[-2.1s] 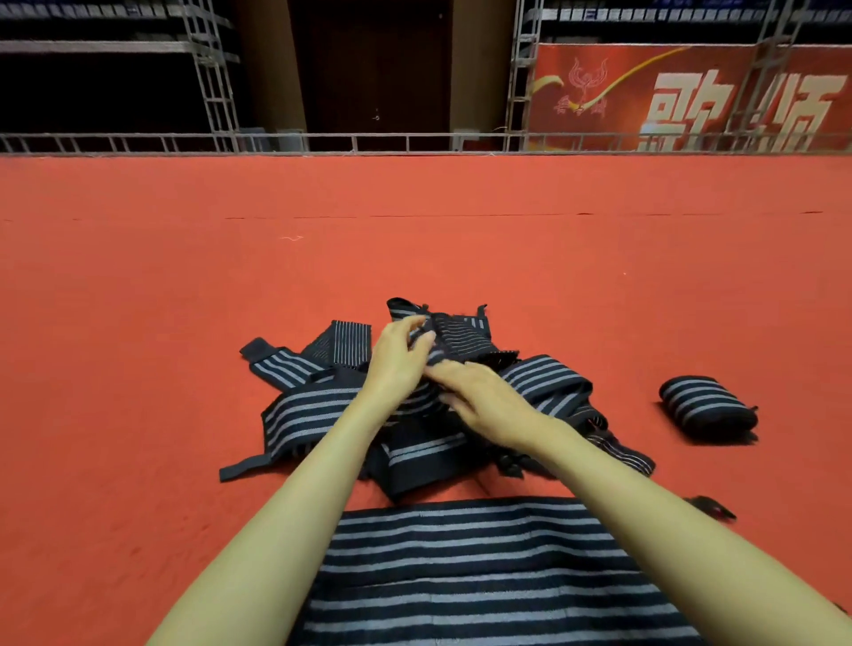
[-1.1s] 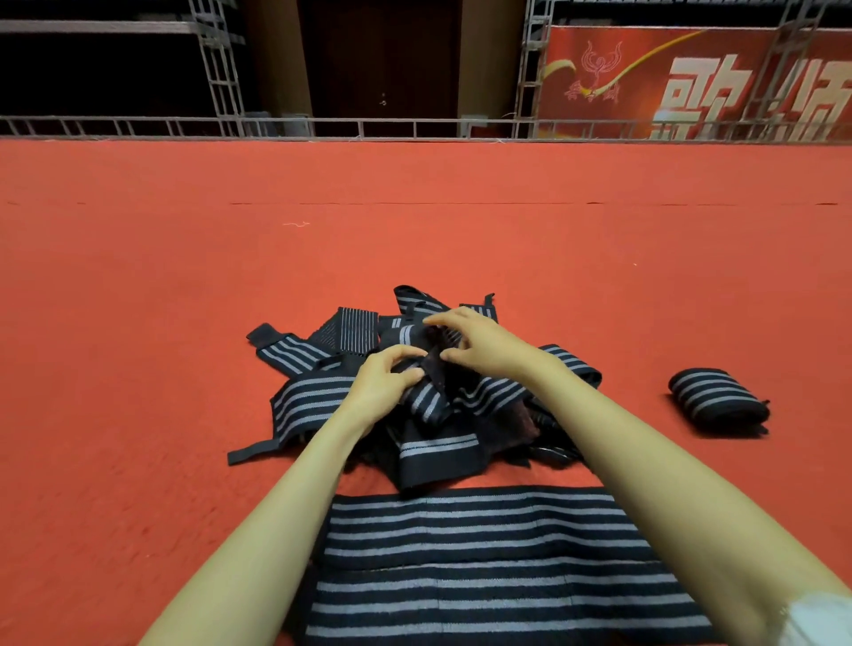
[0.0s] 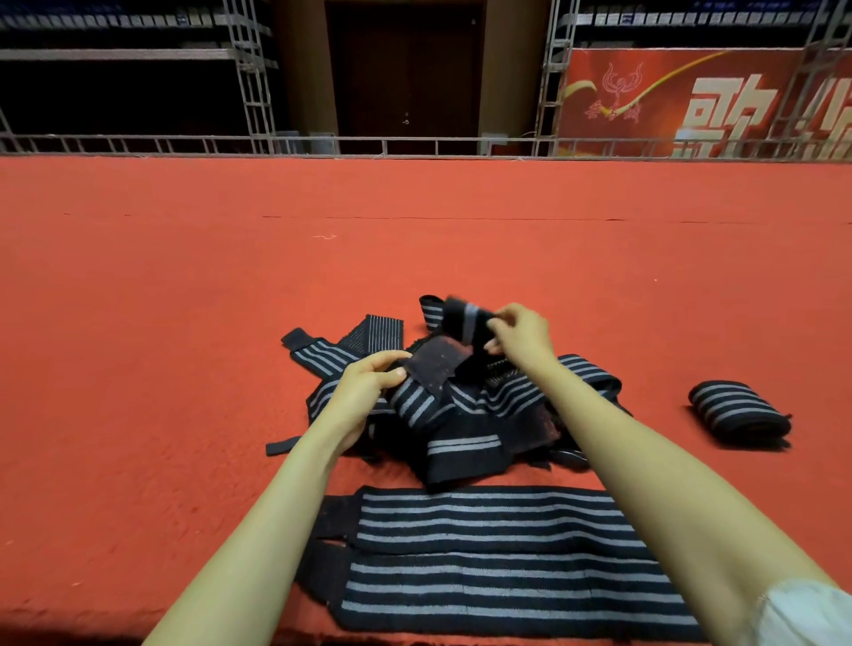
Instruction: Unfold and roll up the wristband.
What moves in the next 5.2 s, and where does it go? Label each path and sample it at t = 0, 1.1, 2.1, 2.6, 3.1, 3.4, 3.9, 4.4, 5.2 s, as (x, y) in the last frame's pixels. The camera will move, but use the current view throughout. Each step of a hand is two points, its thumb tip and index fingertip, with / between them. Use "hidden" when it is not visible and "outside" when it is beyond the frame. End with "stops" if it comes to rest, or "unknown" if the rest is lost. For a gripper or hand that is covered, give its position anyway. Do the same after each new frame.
black wristband with grey stripes and velcro patch: (419, 389) (431, 389) (405, 388) (435, 374) (432, 387) (418, 344) (430, 427) (446, 460) (374, 395)
left hand: (402, 376)/(416, 358) (401, 388)/(386, 368) (347, 406)/(344, 380) (404, 350)/(406, 355) (401, 373)/(422, 362) (341, 354)/(354, 337) (372, 389)/(393, 380) (478, 417)/(436, 425) (381, 350)/(375, 358)
right hand: (495, 324)/(491, 317) (456, 378)/(458, 361) (373, 394)/(380, 387) (430, 350)/(429, 353) (461, 407)/(444, 381) (463, 339)/(482, 325) (467, 386)/(470, 387) (482, 409)/(461, 392) (441, 343)/(436, 314)

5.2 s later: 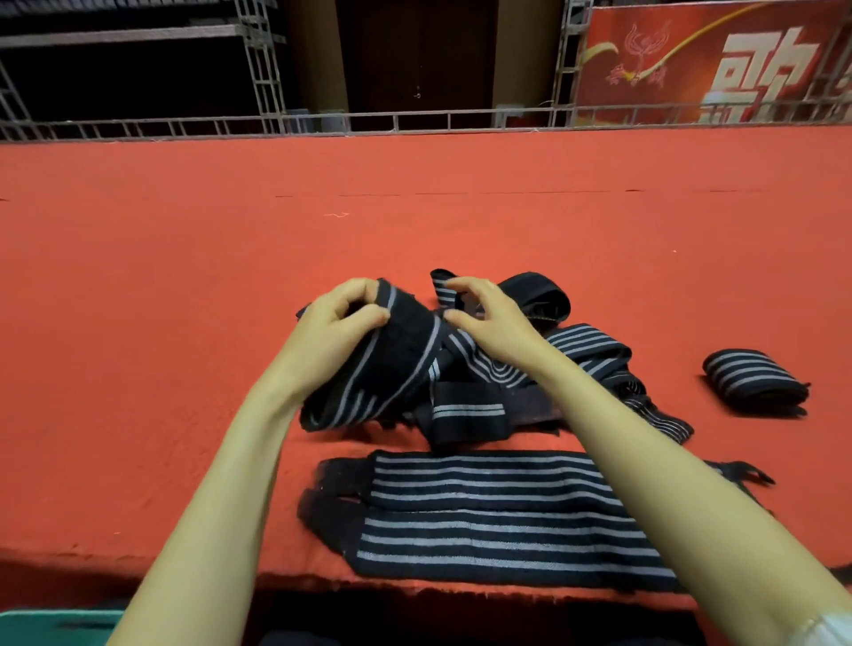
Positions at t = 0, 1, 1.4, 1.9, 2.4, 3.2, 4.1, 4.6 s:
black wristband with grey stripes and velcro patch: (383, 357) (524, 398) (525, 424) (536, 430) (534, 462) (535, 464) (521, 483) (518, 482)
left hand: (389, 313)/(384, 322) (408, 388)/(408, 369) (380, 406)/(377, 394) (363, 424)/(358, 415) (365, 442)/(352, 428) (391, 453)/(382, 431) (347, 468)/(345, 445) (347, 470)/(346, 447)
right hand: (450, 311)/(445, 283) (608, 368)/(635, 358) (652, 426)/(663, 403) (686, 401)/(703, 379) (600, 451)/(598, 428) (590, 489)/(603, 434) (609, 465)/(617, 448) (604, 458)/(611, 455)

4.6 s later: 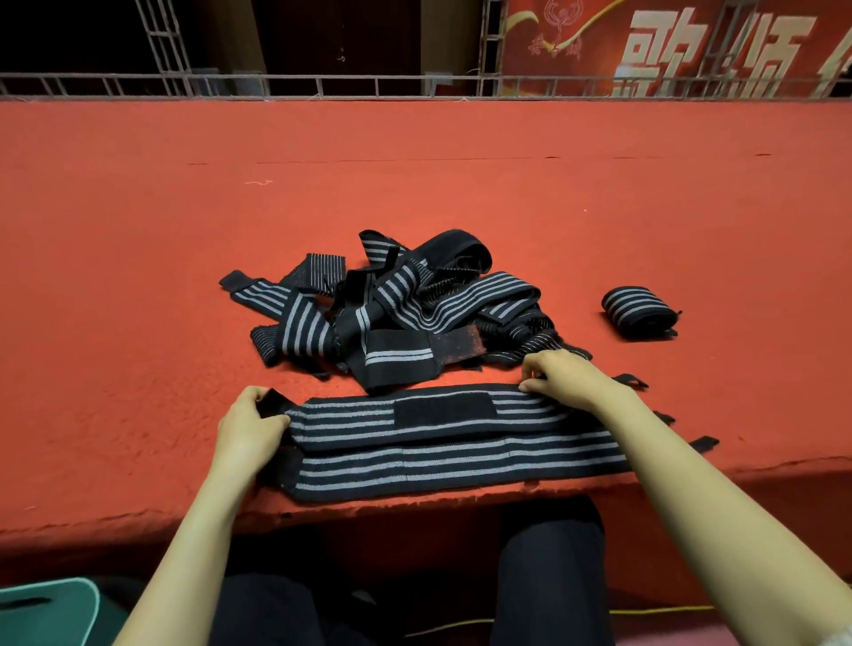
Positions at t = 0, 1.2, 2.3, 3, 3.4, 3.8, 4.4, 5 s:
black wristband with grey stripes and velcro patch: (446, 412) (457, 409) (460, 406) (474, 408) (484, 407) (495, 405) (500, 405) (492, 403)
left hand: (283, 418)/(280, 398) (289, 418)/(272, 406) (294, 397)/(293, 393) (316, 407)/(301, 387) (326, 415)/(327, 389) (343, 411)/(356, 397) (359, 415)/(352, 390) (397, 408)/(408, 386)
right hand: (519, 385)/(525, 381) (403, 439)/(394, 396) (336, 443)/(327, 415) (338, 447)/(329, 418) (408, 435)/(398, 399) (412, 439)/(407, 396) (416, 437)/(410, 398) (416, 434)/(413, 392)

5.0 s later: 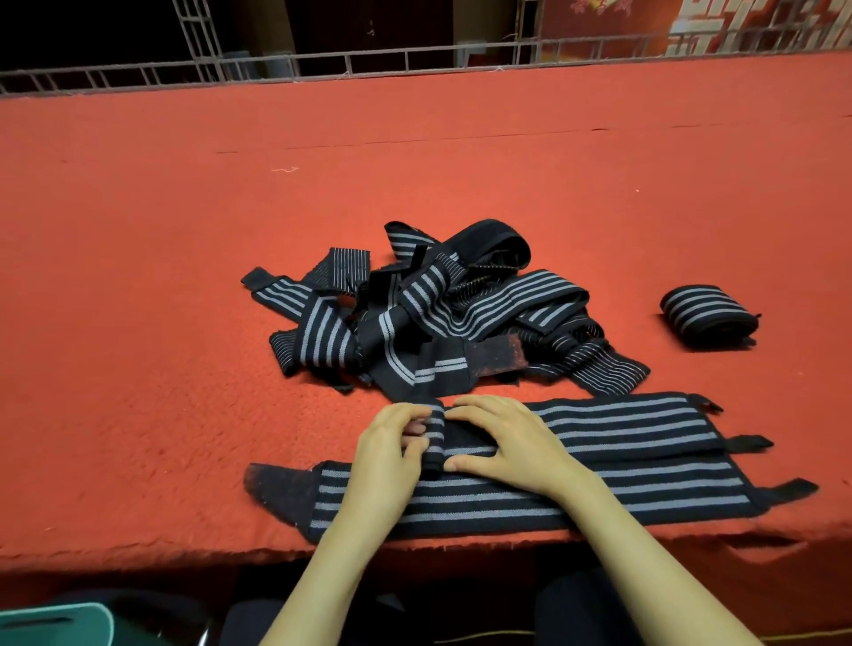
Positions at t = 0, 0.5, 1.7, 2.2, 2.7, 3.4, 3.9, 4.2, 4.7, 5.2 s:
black wristband with grey stripes and velcro patch: (532, 429) (494, 433) (486, 426) (475, 427) (469, 423) (415, 427) (462, 429) (456, 426) (439, 420) (438, 412)
left hand: (424, 431)/(437, 407) (433, 429)/(396, 410) (444, 422)/(419, 402) (448, 436)/(420, 401) (449, 417)/(420, 409) (396, 422)/(365, 402) (447, 428)/(456, 402) (454, 426)/(427, 406) (441, 418)/(402, 391) (465, 427)/(437, 396)
right hand: (445, 462)/(442, 410) (432, 383)/(412, 360) (433, 470)/(430, 420) (471, 463)/(456, 385) (445, 470)/(444, 383) (404, 473)/(404, 398) (464, 474)/(456, 385) (465, 465)/(461, 395) (446, 463)/(449, 389) (463, 454)/(464, 392)

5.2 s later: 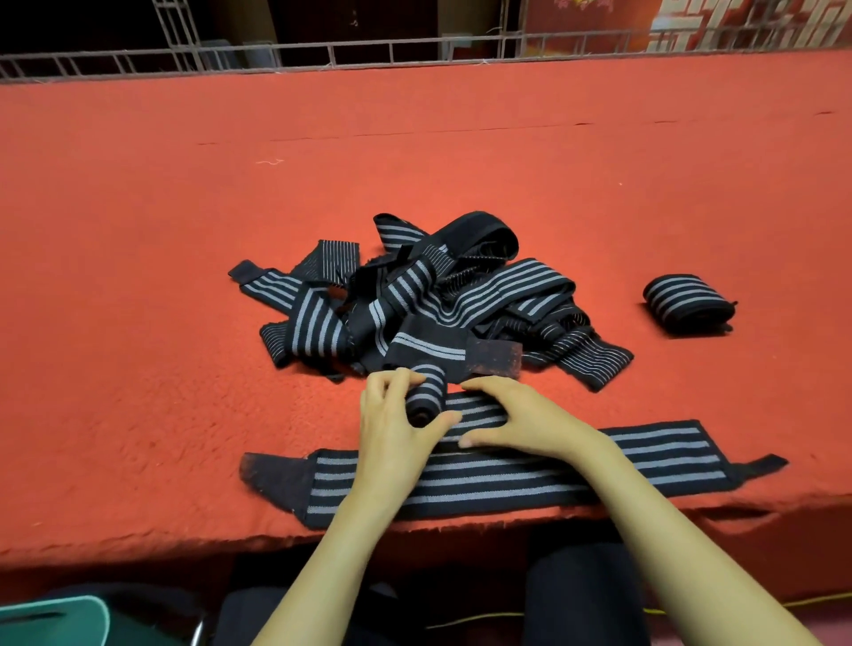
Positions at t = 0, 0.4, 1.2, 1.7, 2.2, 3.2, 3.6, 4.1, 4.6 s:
black wristband with grey stripes and velcro patch: (431, 400) (454, 408) (481, 380) (491, 394) (534, 384) (723, 345) (715, 345) (708, 344) (723, 343)
left hand: (458, 413)/(430, 384) (454, 401)/(436, 383) (490, 405)/(472, 370) (489, 415)/(482, 356) (539, 391)/(515, 348) (729, 340)/(712, 341) (708, 334)/(670, 328) (679, 337)/(662, 329) (476, 428)/(475, 403)
right hand: (456, 440)/(456, 380) (496, 416)/(503, 379) (470, 382)/(488, 345) (499, 422)/(485, 349) (546, 401)/(549, 353) (750, 314)/(765, 332) (729, 338)/(739, 332) (708, 342)/(716, 326) (523, 417)/(516, 396)

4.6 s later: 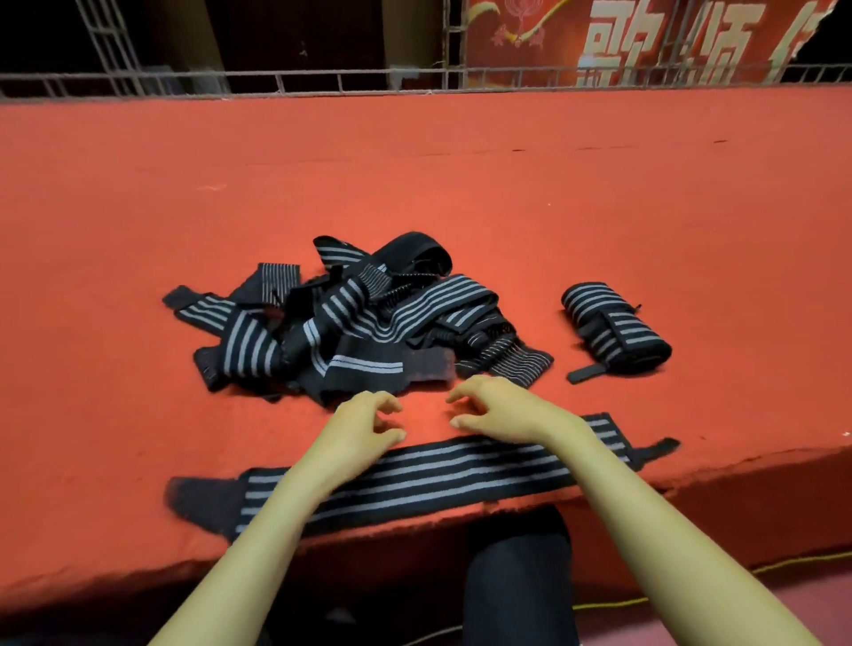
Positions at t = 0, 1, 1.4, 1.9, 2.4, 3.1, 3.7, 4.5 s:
black wristband with grey stripes: (433, 477) (441, 445) (447, 449) (429, 451) stops
striped wristband with reddish velcro tab: (433, 306) (433, 306) (433, 306) (433, 306) (443, 298) (423, 282) (386, 317) (346, 396)
left hand: (406, 435)/(406, 411) (258, 464)/(228, 464) (325, 460)/(322, 440) (386, 354)/(385, 347) (356, 306)/(346, 291) (312, 273)/(310, 270) (359, 290)/(354, 303) (287, 436)/(281, 418)
right hand: (451, 421)/(446, 402) (477, 421)/(477, 409) (393, 461)/(387, 446) (424, 344)/(419, 332) (350, 288)/(357, 292) (438, 264)/(433, 258) (407, 357)/(410, 340) (443, 333)/(402, 303)

